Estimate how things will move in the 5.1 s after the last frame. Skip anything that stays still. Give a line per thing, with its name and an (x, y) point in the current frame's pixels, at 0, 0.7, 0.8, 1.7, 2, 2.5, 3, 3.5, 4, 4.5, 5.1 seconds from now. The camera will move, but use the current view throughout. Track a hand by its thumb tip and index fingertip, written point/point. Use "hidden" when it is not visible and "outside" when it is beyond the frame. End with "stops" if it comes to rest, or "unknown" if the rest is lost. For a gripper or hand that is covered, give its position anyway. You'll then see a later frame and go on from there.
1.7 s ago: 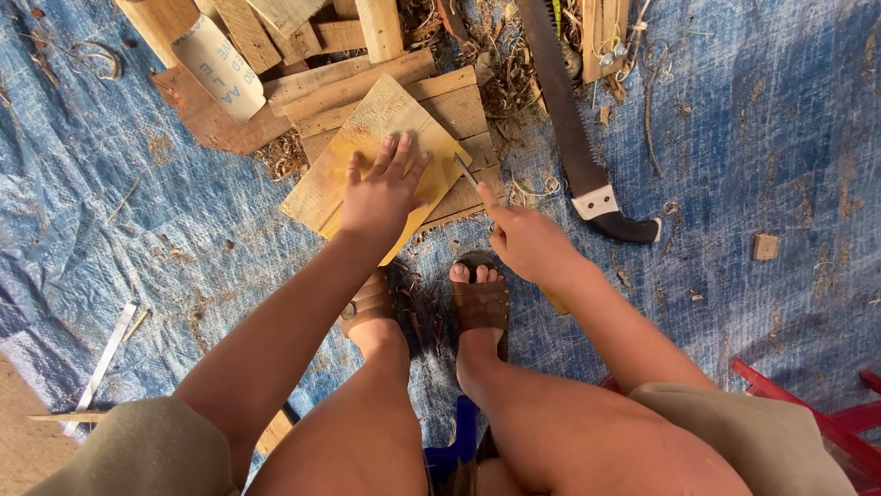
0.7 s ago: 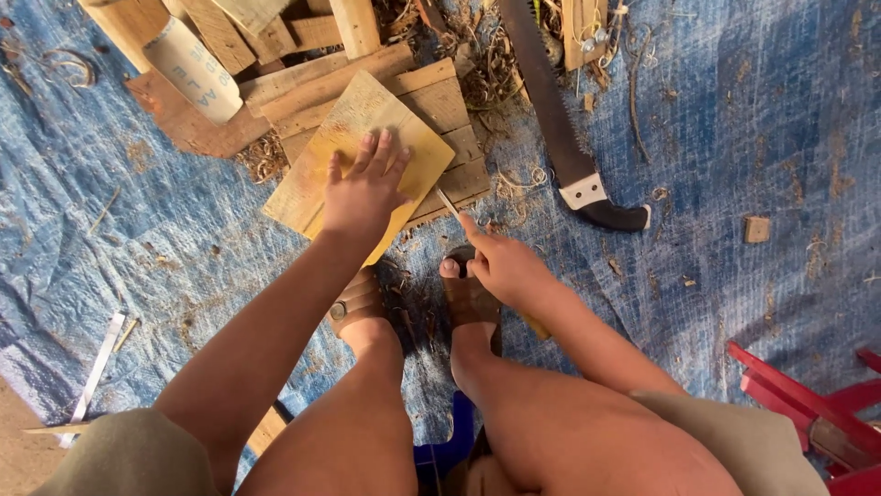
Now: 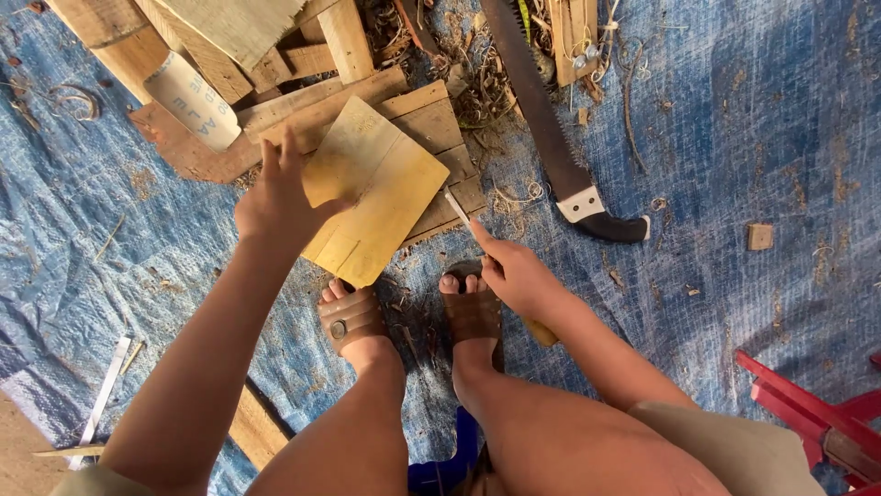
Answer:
thin yellowish square wooden board: (361, 190) (365, 200) (350, 192) (387, 192) (388, 193) (389, 194) (386, 190) (388, 189) (388, 190) (387, 191) (394, 199)
carving knife with wooden handle: (498, 267) (501, 262) (502, 260) (493, 214) (487, 206) (507, 200) (495, 213) (496, 222) (497, 238) (494, 258) (529, 230)
left hand: (357, 205)/(290, 126) (338, 220)/(317, 244) (313, 213)/(314, 236) (421, 243)/(411, 202) (419, 240)/(415, 204) (415, 236)/(413, 205) (414, 259)/(412, 202) (401, 250)/(413, 200) (398, 257)/(412, 202) (396, 260)/(412, 202) (401, 285)/(395, 266)
right hand: (489, 260)/(474, 218) (492, 252)/(480, 209) (493, 251)/(482, 207) (483, 208)/(459, 162) (473, 199)/(447, 156) (492, 193)/(469, 150) (484, 207)/(463, 166) (485, 218)/(473, 177) (484, 232)/(471, 192) (479, 252)/(468, 211) (519, 221)/(511, 177)

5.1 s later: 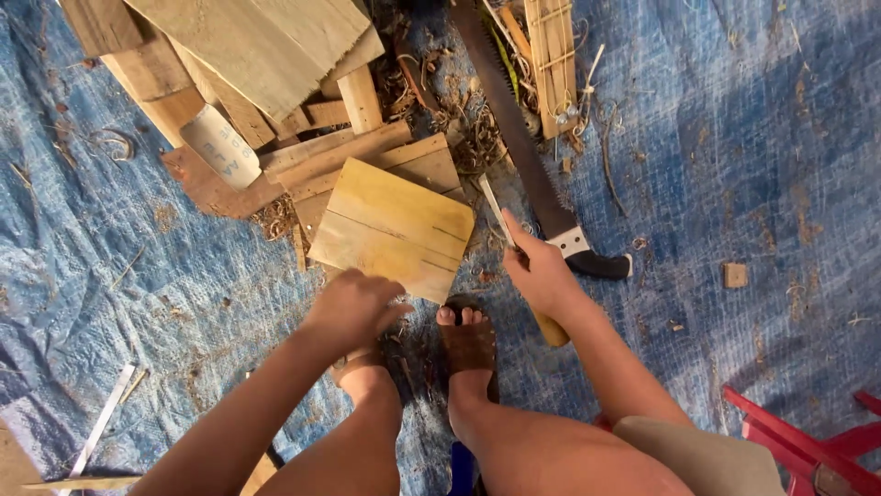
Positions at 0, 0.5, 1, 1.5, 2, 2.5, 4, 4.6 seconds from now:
thin yellowish square wooden board: (392, 230) (392, 230) (392, 230) (392, 230) (392, 230) (404, 220) (419, 212) (439, 209)
carving knife with wooden handle: (522, 262) (504, 253) (472, 164) (452, 107) (470, 115) stops
long hand saw with black handle: (527, 158) (527, 158) (527, 158) (527, 158) (527, 158) (527, 158) (596, 186) (567, 172)
left hand: (403, 310)/(398, 293) outside (385, 391)/(390, 375) (345, 281)/(346, 285) (355, 285)/(338, 265) (370, 269)/(365, 217) (395, 257)/(421, 177) (463, 245)/(437, 164)
right hand: (513, 252)/(505, 213) (497, 245)/(487, 205) (465, 163)/(467, 106) (445, 119)/(436, 65) (498, 147)/(503, 109) (541, 263)/(572, 240) (539, 264)/(525, 276) (522, 273)/(506, 281)

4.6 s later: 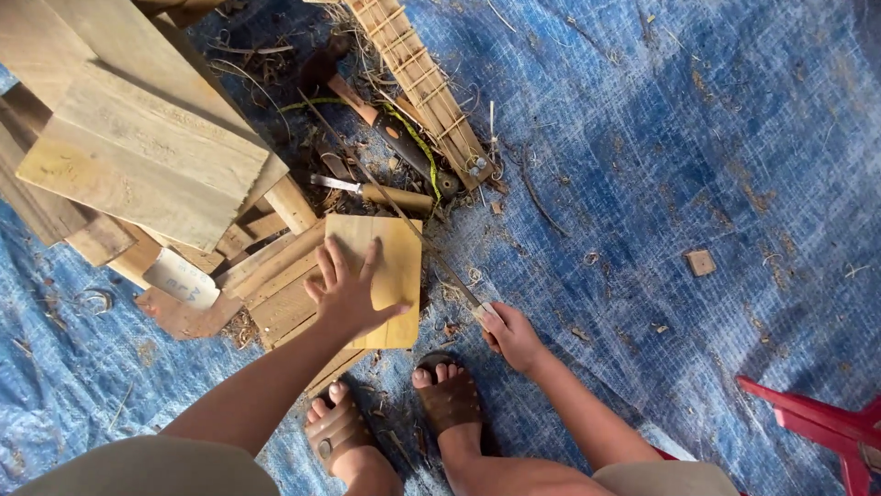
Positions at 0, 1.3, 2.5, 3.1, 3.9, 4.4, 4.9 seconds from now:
thin yellowish square wooden board: (373, 281) (362, 272) (362, 269) stops
long hand saw with black handle: (420, 237) (427, 240) (436, 245) (436, 244) (437, 245) stops
left hand: (412, 304)/(371, 238) (412, 284)/(402, 250) (414, 279)/(405, 253) stops
right hand: (486, 311)/(476, 321) (477, 292)/(472, 312) (484, 298)/(479, 316) (483, 297)/(477, 313) (484, 299)/(478, 315) (492, 310)/(487, 325) (494, 306)/(487, 321)

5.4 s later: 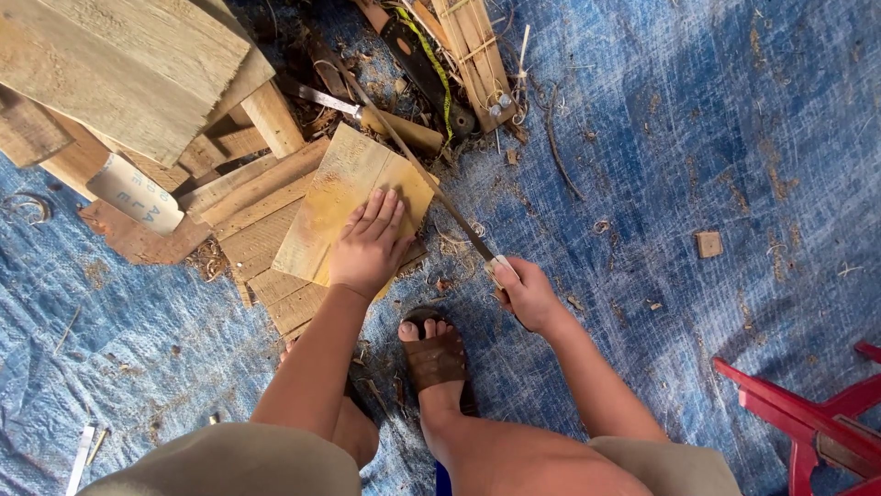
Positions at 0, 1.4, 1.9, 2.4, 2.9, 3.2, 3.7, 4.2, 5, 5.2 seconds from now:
long hand saw with black handle: (439, 194) (438, 205) (429, 192) (419, 198) (432, 188) (435, 193) (435, 186) (433, 185) (434, 197) (432, 197)

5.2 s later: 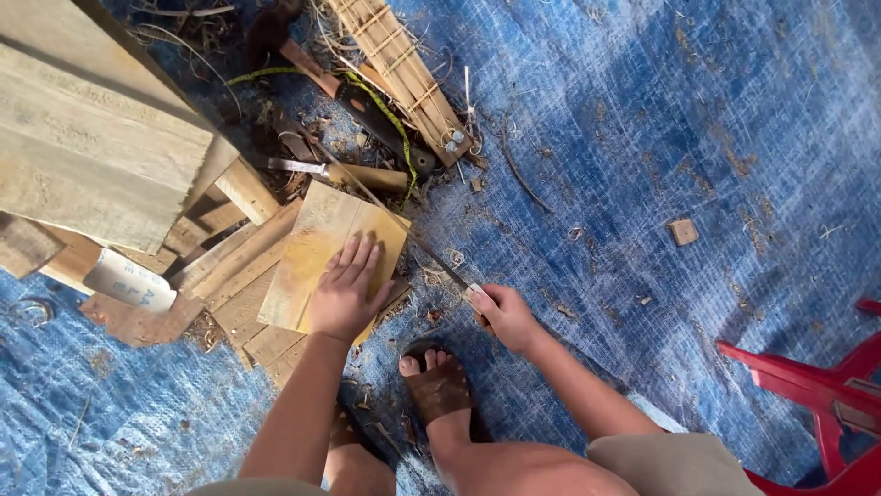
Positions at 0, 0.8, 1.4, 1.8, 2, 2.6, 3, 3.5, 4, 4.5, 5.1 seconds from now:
long hand saw with black handle: (406, 231) (385, 200) (403, 222) (405, 225) (407, 223) (406, 226) (432, 244) (414, 231) (413, 235) (414, 233) (428, 250)
right hand: (475, 292)/(471, 313) (442, 258)/(454, 296) (455, 275)/(460, 305) (460, 278)/(466, 309) (461, 278)/(466, 306) (461, 281)/(463, 306) (481, 303)/(481, 313) (470, 288)/(466, 312) (465, 290)/(463, 312) (469, 289)/(464, 309) (478, 307)/(474, 319)

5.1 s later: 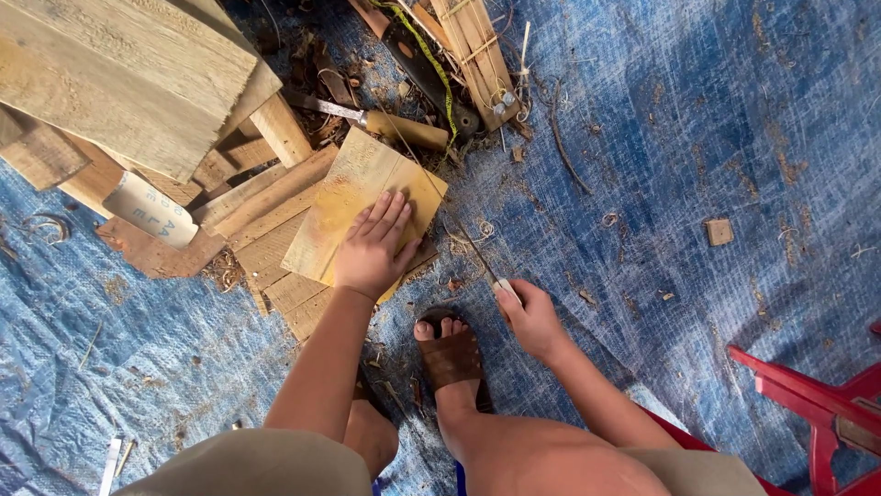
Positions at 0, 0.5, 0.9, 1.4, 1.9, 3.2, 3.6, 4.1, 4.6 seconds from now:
long hand saw with black handle: (457, 220) (456, 216) (483, 235) (448, 218) (451, 215) (450, 207) (445, 206) (433, 193) (437, 165)
right hand: (502, 286)/(494, 297) (503, 282)/(501, 303) (524, 300)/(518, 319) (498, 284)/(490, 293) (499, 278)/(491, 293) (502, 274)/(497, 298) (498, 274)/(493, 294) (491, 263)/(489, 283) (495, 275)/(490, 275)

